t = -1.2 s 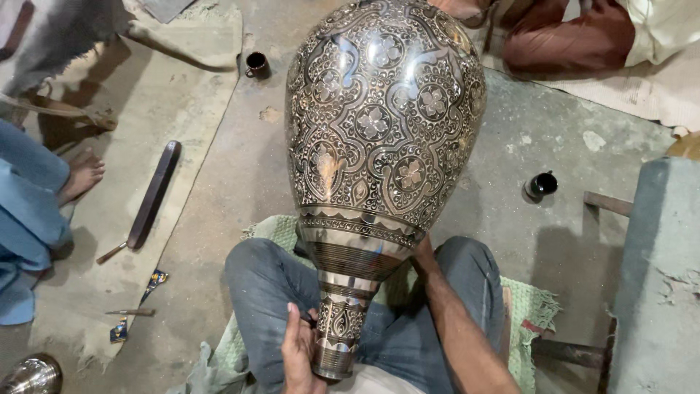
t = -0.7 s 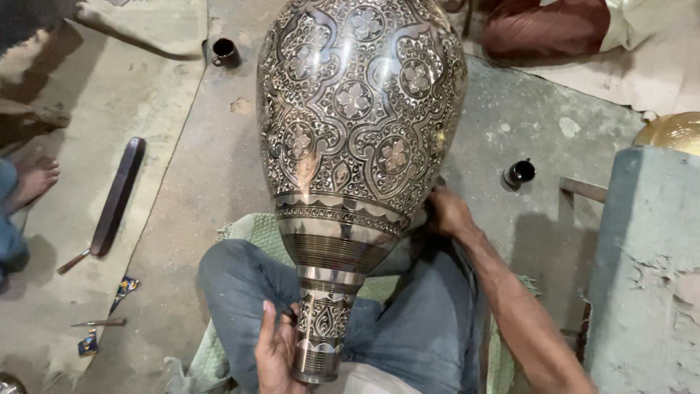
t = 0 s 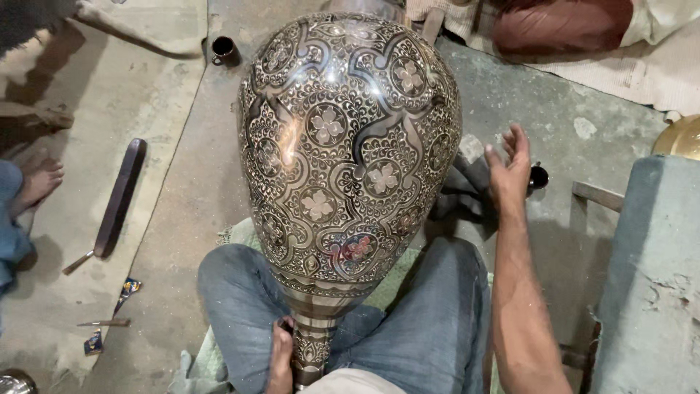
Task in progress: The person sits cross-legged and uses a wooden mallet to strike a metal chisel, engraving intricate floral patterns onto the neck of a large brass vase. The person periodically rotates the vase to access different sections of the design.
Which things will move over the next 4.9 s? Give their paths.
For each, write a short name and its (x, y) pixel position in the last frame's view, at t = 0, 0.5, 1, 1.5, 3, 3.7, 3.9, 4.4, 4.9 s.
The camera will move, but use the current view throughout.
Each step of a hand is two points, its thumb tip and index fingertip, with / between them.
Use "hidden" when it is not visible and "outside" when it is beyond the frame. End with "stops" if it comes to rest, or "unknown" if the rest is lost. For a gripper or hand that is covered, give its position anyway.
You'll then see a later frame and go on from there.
small metal chisel: hidden hidden hidden hidden hidden (176, 249) (154, 194) (299, 57) (424, 123)
wooden stick mallet: (488, 325) (488, 325) (488, 325) (488, 325) (488, 325) (488, 325) (488, 325) (502, 299) (540, 243)
left hand: (282, 303)/(294, 295) (187, 284)/(179, 290) (189, 269)/(174, 274) unknown
right hand: (483, 131)/(518, 99) (496, 209)/(523, 185) (484, 243)/(535, 265) (489, 257)/(537, 280) (447, 58)/(416, 67) (497, 315)/(502, 299) (491, 333)/(496, 325) (500, 311)/(492, 305) (505, 298)/(503, 277)

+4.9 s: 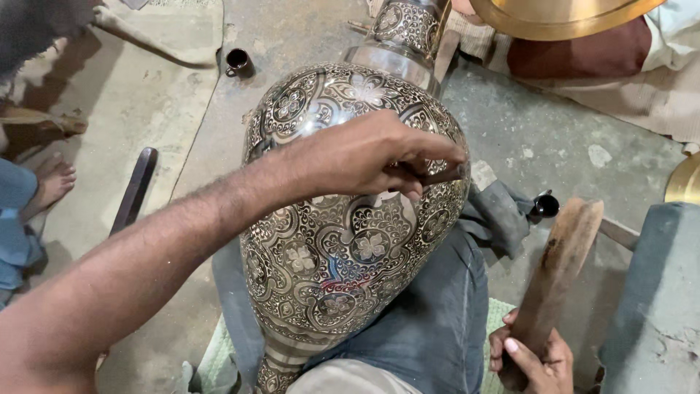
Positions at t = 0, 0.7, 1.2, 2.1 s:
small metal chisel: (440, 176) (445, 195) (445, 194) (440, 197)
wooden stick mallet: (550, 287) (541, 255) (567, 232) (506, 218)
left hand: (425, 191)/(467, 163) (430, 196)/(474, 183) (429, 195)/(463, 188) (423, 206)/(460, 193)
right hand: (511, 340)/(510, 317) (493, 293)/(517, 277) (494, 275)/(509, 266) (498, 259)/(514, 258)

